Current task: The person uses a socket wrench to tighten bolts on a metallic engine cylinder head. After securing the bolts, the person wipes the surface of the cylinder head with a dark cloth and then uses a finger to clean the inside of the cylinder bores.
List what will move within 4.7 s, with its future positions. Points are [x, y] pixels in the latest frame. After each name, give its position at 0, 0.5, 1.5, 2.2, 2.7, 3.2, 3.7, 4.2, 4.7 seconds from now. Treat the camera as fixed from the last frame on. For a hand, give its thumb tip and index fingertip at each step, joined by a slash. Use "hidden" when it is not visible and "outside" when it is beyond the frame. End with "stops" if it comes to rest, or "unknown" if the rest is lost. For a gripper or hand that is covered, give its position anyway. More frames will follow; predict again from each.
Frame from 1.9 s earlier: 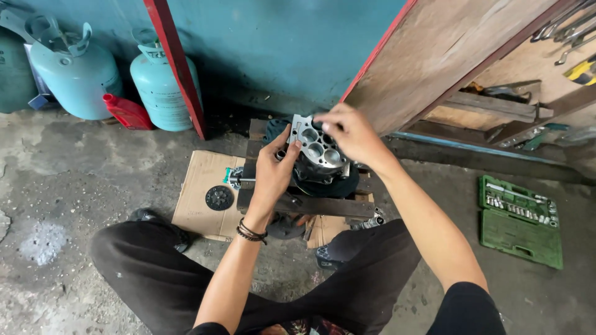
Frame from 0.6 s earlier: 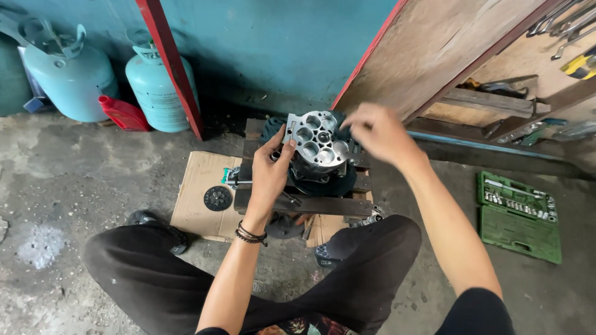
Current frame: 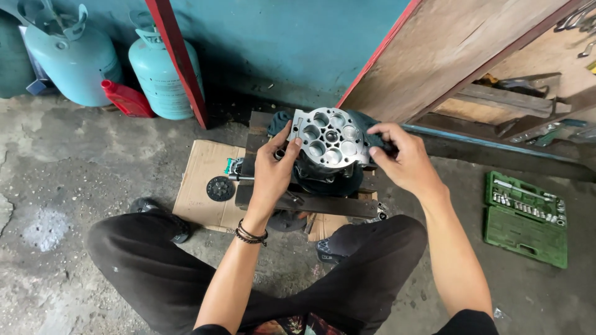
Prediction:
dark cloth: [371, 133] [354, 135] [338, 132] [348, 128] [348, 125] [346, 130] [342, 125] [348, 133] [348, 130]
right hand: [374, 154]/[369, 133] [355, 150]/[350, 143] [332, 151]/[327, 137] [337, 159]/[326, 153] [342, 159]/[328, 141] [335, 158]/[326, 156] [340, 155]/[316, 153] [341, 173]/[322, 144] [341, 164]/[329, 156]

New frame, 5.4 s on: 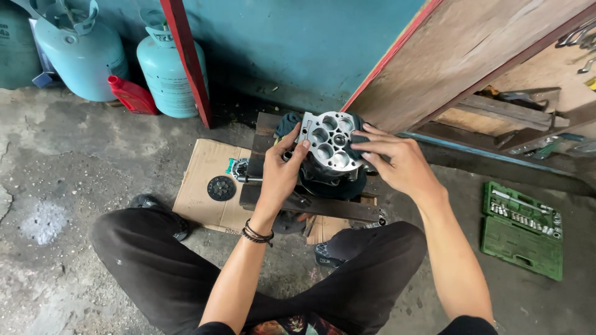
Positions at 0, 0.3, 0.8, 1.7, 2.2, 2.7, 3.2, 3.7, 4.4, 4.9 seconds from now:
dark cloth: [359, 141] [371, 142] [388, 138] [363, 179] [353, 178] [356, 180] [356, 179] [360, 179] [356, 175] [355, 177]
right hand: [365, 152]/[351, 145] [383, 151]/[373, 150] [400, 136]/[400, 128] [363, 181]/[358, 181] [329, 190]/[331, 180] [343, 185]/[346, 173] [346, 173]/[351, 169] [357, 179]/[355, 173] [351, 173]/[347, 168] [348, 176]/[346, 172]

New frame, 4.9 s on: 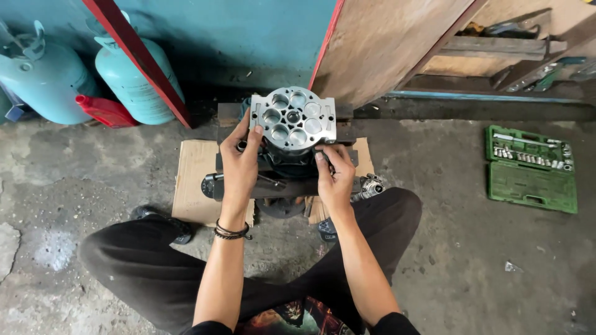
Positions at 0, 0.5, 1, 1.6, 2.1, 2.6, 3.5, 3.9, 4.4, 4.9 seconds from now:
right hand: [317, 154]/[313, 150] [315, 153]/[312, 149] [321, 152]/[320, 147] [316, 155]/[315, 152] [314, 152]/[312, 146] [316, 154]/[314, 149] [319, 150]/[312, 145] [308, 162]/[319, 142] [312, 162]/[319, 144] [304, 161]/[305, 149]

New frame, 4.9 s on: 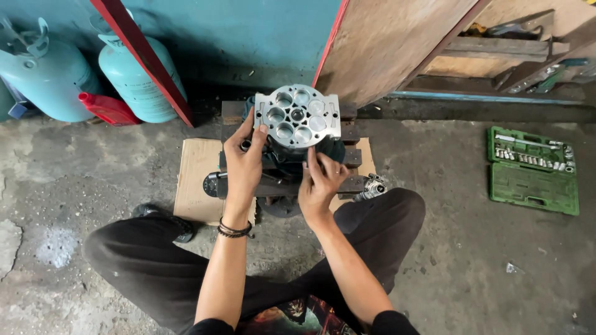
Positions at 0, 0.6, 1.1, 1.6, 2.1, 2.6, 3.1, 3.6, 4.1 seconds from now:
small metal socket: [245, 145] [244, 147] [245, 146] [241, 144] [242, 141] [242, 144] [241, 147] [242, 148] [213, 147]
left hand: [263, 126]/[255, 105] [264, 132]/[255, 110] [265, 130]/[256, 108] [259, 127]/[251, 107] [263, 127]/[254, 106] [262, 130]/[254, 108] [261, 130]/[253, 109] [263, 132]/[254, 111] [219, 124]/[239, 118]
right hand: [306, 159]/[307, 146] [306, 166]/[320, 155] [290, 172]/[297, 154] [292, 170]/[304, 151] [294, 170]/[308, 148] [297, 169]/[316, 143] [294, 173]/[308, 149] [335, 153]/[344, 141] [327, 159]/[331, 149]

